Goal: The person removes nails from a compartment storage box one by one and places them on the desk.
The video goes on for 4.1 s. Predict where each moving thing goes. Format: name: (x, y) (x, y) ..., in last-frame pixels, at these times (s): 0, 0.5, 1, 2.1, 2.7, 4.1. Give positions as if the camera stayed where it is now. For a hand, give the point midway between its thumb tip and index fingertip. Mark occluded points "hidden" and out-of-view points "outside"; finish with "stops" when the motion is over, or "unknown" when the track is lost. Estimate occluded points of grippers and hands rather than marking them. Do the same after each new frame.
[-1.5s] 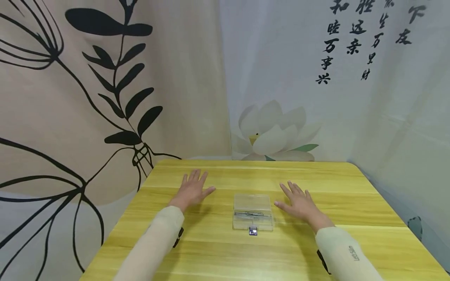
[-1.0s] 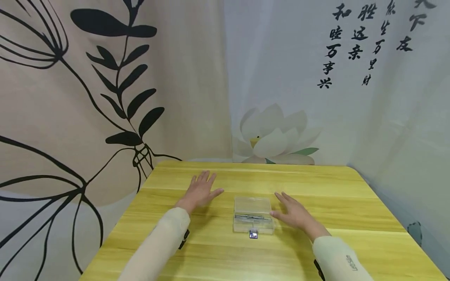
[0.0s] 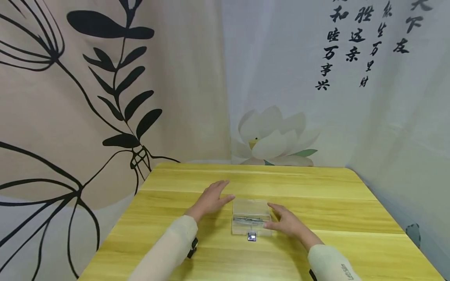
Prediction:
left hand: (228, 187) (235, 194) (239, 197) (242, 205) (246, 207) (248, 217)

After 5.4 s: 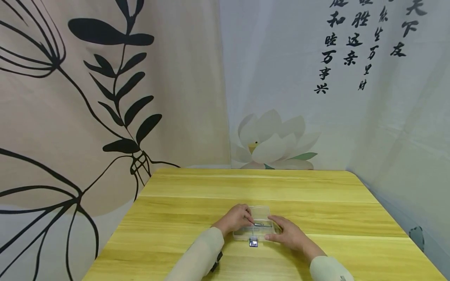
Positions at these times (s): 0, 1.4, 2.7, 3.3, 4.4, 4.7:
thin metal nail: hidden (249, 213) (217, 213) (212, 215) stops
left hand: (250, 226) (238, 211) (205, 210) (201, 214) stops

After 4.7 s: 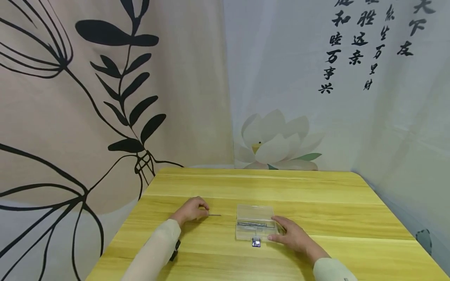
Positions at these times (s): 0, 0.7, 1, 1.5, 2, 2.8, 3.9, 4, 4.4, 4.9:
left hand: (205, 211) (218, 199) (228, 197) (243, 203) (250, 210) (254, 218) (252, 223) stops

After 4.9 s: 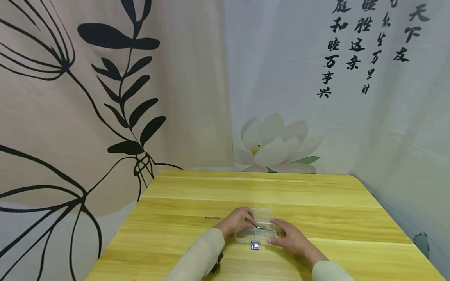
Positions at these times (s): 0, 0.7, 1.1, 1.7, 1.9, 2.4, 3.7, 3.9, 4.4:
thin metal nail: hidden hidden hidden (257, 221) (257, 220) (241, 207) (213, 217) stops
left hand: (252, 228) (252, 229) (251, 228) (248, 218) (246, 215) (229, 205) (202, 216) stops

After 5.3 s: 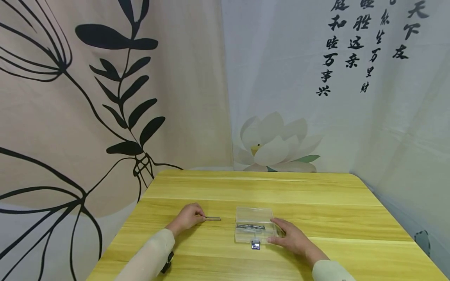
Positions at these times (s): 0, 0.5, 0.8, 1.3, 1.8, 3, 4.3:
left hand: (201, 219) (201, 215) (204, 210) (218, 207) (235, 209) (252, 227) (250, 228)

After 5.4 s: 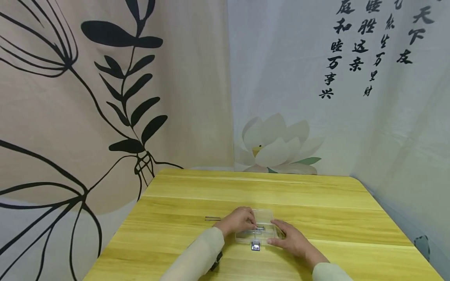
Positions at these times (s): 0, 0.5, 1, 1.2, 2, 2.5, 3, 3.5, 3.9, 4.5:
thin metal nail: hidden (257, 220) (248, 211) (242, 209) (224, 209) (216, 217) (214, 220) (213, 222) stops
left hand: (252, 228) (249, 221) (240, 213) (234, 211) (217, 210) (209, 216) (208, 221) (207, 222) (205, 221) (210, 214)

